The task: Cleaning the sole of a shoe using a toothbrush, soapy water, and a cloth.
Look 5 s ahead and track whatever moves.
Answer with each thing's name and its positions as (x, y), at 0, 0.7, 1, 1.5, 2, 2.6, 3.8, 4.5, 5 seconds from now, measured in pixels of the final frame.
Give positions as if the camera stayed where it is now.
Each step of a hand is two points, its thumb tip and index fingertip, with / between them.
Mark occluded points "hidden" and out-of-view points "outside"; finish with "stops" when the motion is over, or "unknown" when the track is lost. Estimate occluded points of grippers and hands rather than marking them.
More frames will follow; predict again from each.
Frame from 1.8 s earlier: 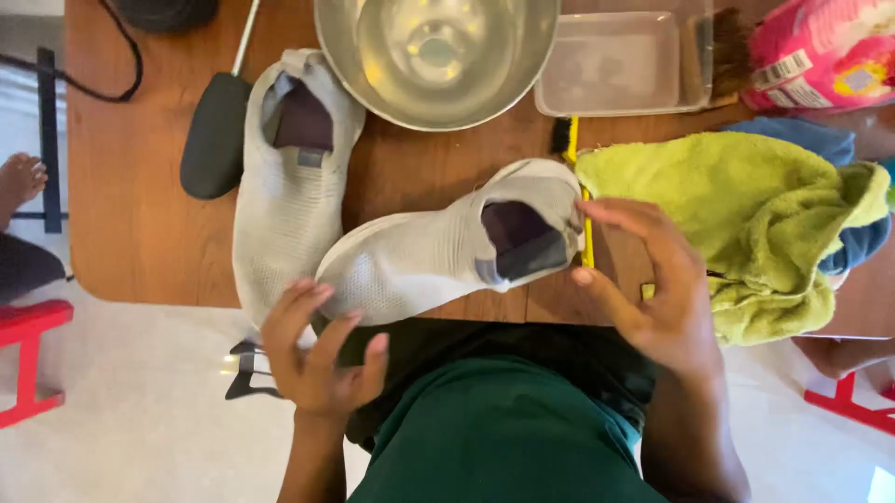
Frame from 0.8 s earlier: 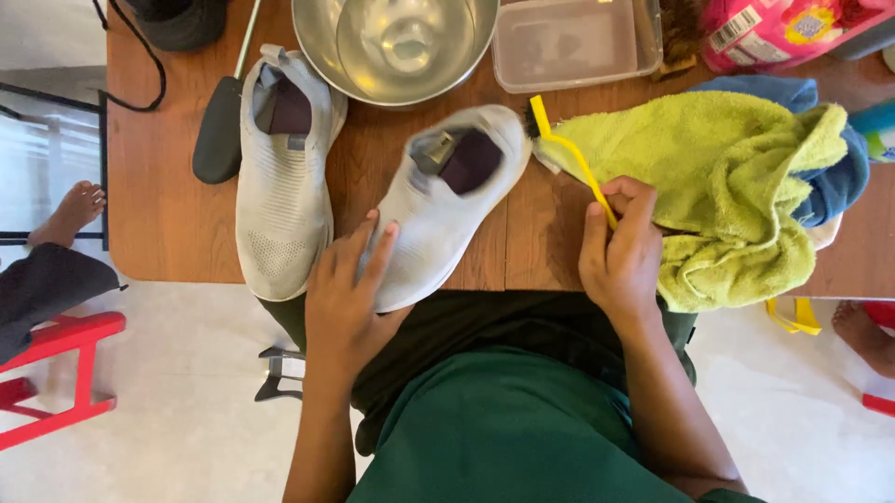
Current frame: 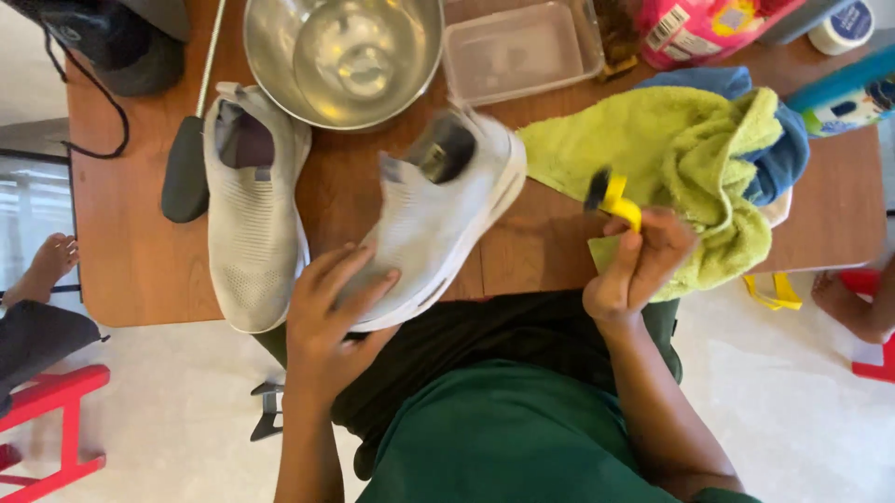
grey knit slip-on sneaker with white sole: (434, 217) (426, 220) (482, 215) (494, 162) (497, 155) (498, 157) (500, 137) (501, 166) (518, 185)
yellow toothbrush with black bristles: (625, 210) (591, 22) (602, 18) (568, 27) (563, 41) (565, 40) (579, 35) outside (623, 2)
left hand: (401, 299)/(397, 275) (447, 281)/(434, 194) (460, 295)/(462, 159) (529, 214)/(506, 121) (531, 202)/(508, 112) (528, 209)/(506, 117) (528, 177)/(516, 104) (499, 221)/(457, 168) (467, 282)/(450, 159)
right hand: (636, 238)/(645, 213) (633, 12)/outside outside outside/(614, 25) (580, 22)/(600, 22) (587, 14)/(604, 23) (609, 3)/(619, 20) outside outside

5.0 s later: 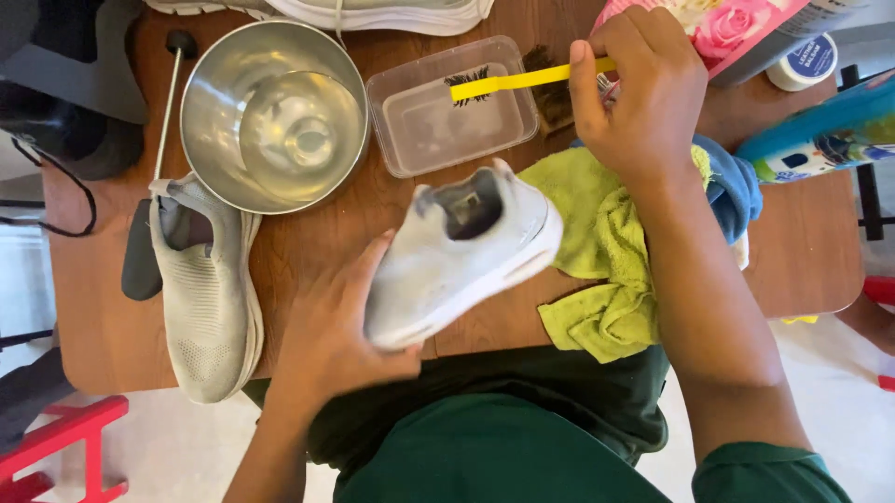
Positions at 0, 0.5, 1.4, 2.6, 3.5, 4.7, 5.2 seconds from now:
grey knit slip-on sneaker with white sole: (459, 254) (416, 274) (422, 268) (414, 272) (417, 268) (416, 272) (464, 281)
yellow toothbrush with black bristles: (543, 77) (543, 110) (588, 262) (485, 263) (489, 259) (428, 284) (564, 87)
left hand: (413, 353)/(385, 236) (342, 292)/(332, 252) (419, 343)/(346, 257) (419, 367)/(340, 252) (420, 351)/(340, 252) (419, 350)/(343, 253) (427, 362)/(368, 248)
right hand: (582, 37)/(597, 65) (577, 53)/(608, 102) (655, 208)/(656, 259) (527, 216)/(525, 232) (531, 204)/(518, 234) (444, 215)/(451, 250) (585, 15)/(601, 72)

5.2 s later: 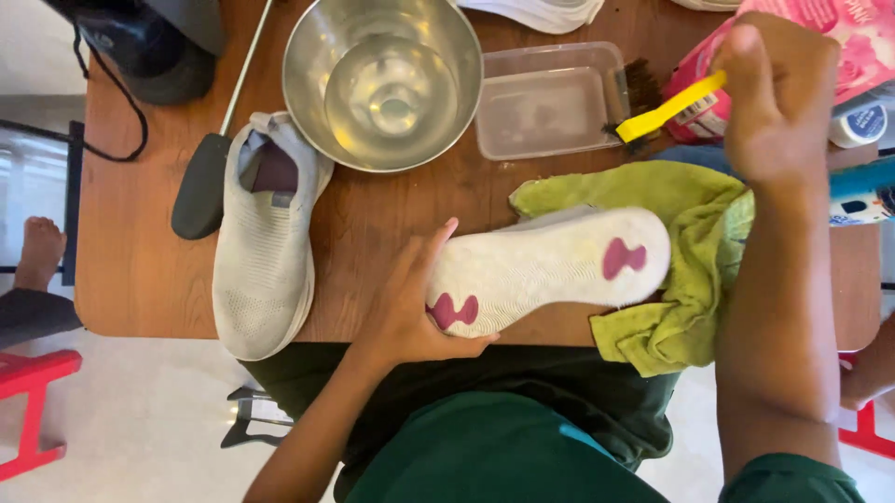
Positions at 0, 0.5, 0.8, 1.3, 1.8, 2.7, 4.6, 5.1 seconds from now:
grey knit slip-on sneaker with white sole: (545, 268) (595, 244) (596, 240) (595, 231) (595, 229) (559, 250) (528, 260) (528, 256)
yellow toothbrush with black bristles: (688, 96) (608, 89) (601, 97) (600, 102) (617, 91) (642, 80) (532, 289) (578, 268)
left hand: (490, 344)/(453, 221) (531, 303)/(532, 181) (532, 301)/(528, 179) (535, 286)/(526, 175) (534, 284)/(525, 174) (518, 314)/(503, 216) (439, 275)/(459, 243) (435, 267)/(453, 241)
right hand: (745, 31)/(721, 90) (628, 75)/(646, 88) (618, 81)/(641, 85) (618, 75)/(642, 89) (651, 60)/(667, 92) (669, 54)/(678, 75) (579, 253)/(591, 280) (621, 230)/(618, 259)

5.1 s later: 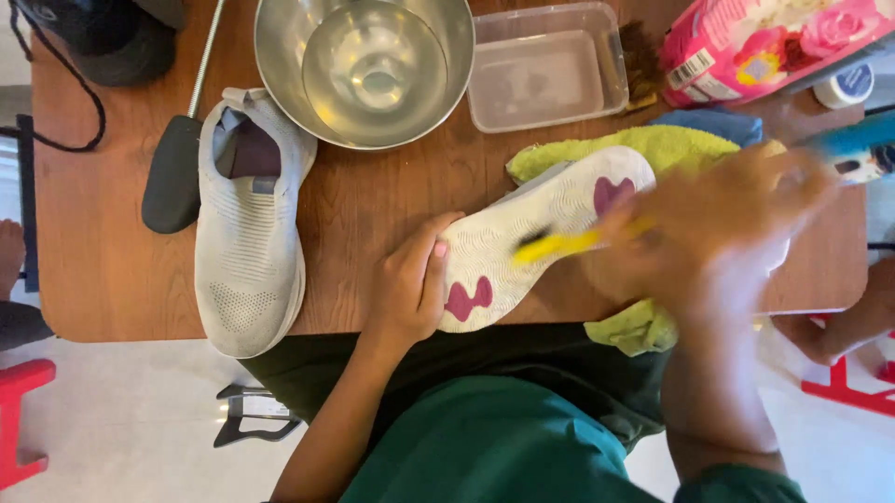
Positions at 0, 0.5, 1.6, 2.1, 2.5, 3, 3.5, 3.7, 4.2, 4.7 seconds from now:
grey knit slip-on sneaker with white sole: (538, 231) (539, 235) (547, 233) (541, 238) (539, 233) (531, 235) (540, 235) (537, 236) (535, 236) (522, 243)
yellow toothbrush with black bristles: (594, 239) (575, 262) (621, 252) (539, 318) (532, 282) (618, 195) (610, 263) (654, 240) (626, 220) (530, 252)
left hand: (442, 247)/(458, 219) (448, 251)/(461, 223) (446, 255)/(462, 222) (445, 257)/(455, 226) (443, 257)/(453, 224) (437, 259)/(452, 229) (474, 273)/(459, 231) (472, 272)/(457, 231) (442, 259)/(454, 229) (439, 262)/(452, 232)
right hand: (640, 196)/(637, 227) (619, 224)/(620, 243) (632, 237)/(714, 204) (596, 271)/(610, 287) (665, 208)/(694, 222) (659, 160)/(648, 180) (671, 205)/(678, 241) (699, 203)/(687, 230) (685, 187)/(678, 218) (574, 190)/(575, 227)

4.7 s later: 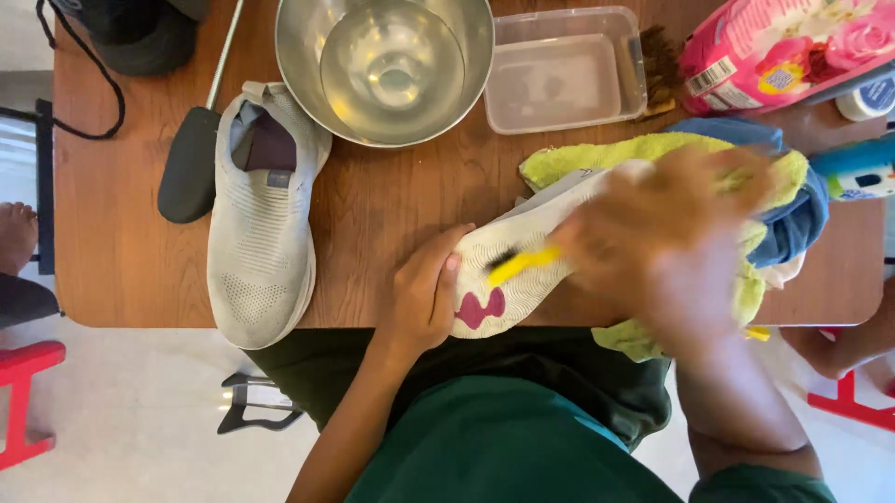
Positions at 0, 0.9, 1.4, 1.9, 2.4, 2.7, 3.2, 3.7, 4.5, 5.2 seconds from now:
grey knit slip-on sneaker with white sole: (538, 245) (553, 241) (560, 242) (574, 244) (596, 199) (595, 192) (598, 187) (598, 186) (601, 186) (600, 237)
yellow toothbrush with black bristles: (548, 254) (615, 267) (581, 285) (721, 48) (622, 51) (612, 54) (610, 63) (644, 42) (651, 41) (661, 38)
left hand: (455, 260)/(468, 230) (482, 264)/(479, 230) (497, 276)/(484, 218) (574, 271)/(563, 204) (587, 193)/(582, 111) (575, 184)/(577, 107) (574, 181)/(567, 105) (572, 181)/(566, 108) (573, 189)/(571, 114) (597, 246)/(592, 181)
right hand: (596, 194)/(594, 232) (678, 206)/(670, 243) (601, 222)/(621, 268) outside/(783, 69) (635, 27)/(662, 43) (620, 46)/(642, 41) (615, 53)/(635, 42) (670, 14)/(684, 41) (671, 12)/(702, 48) (637, 36)/(672, 37)

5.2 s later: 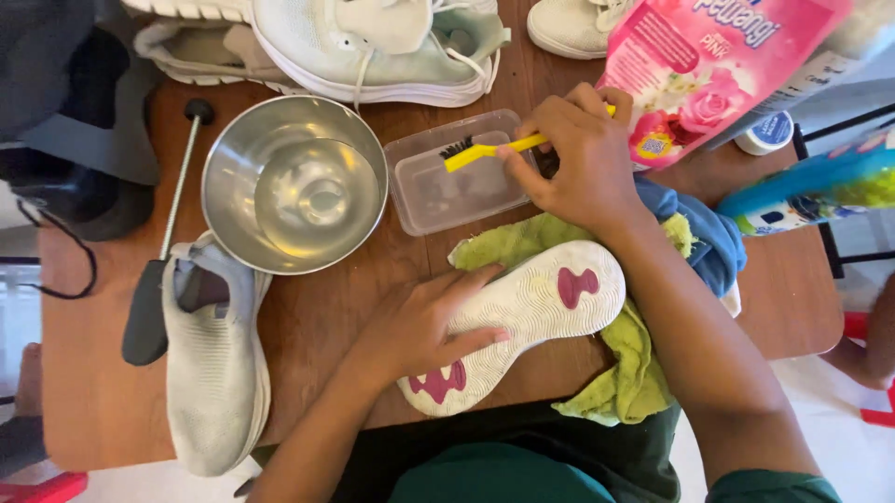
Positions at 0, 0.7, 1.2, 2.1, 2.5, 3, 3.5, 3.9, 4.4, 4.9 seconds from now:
grey knit slip-on sneaker with white sole: (510, 321) (449, 345) (449, 340) (446, 332) (444, 332) (447, 329) (442, 326) (447, 328) (454, 328) (458, 333)
yellow toothbrush with black bristles: (520, 144) (514, 278) (432, 359) (519, 269) (489, 300) (452, 370) (539, 240) (542, 251) (503, 319) (554, 292)
left hand: (503, 334)/(498, 268) (415, 365)/(416, 308) (460, 385)/(428, 307) (419, 344)/(419, 301) (419, 340)/(418, 295) (415, 337)/(419, 296) (412, 335)/(412, 292) (440, 349)/(432, 296) (467, 357)/(416, 275) (472, 367)/(419, 294)
right hand: (500, 146)/(529, 141) (506, 254)/(552, 271) (458, 311)/(503, 333) (511, 253)/(556, 275) (499, 263)/(545, 274) (462, 333)/(489, 355) (526, 221)/(563, 248) (527, 223)/(562, 250) (510, 276)/(553, 290) (552, 245)/(594, 273)

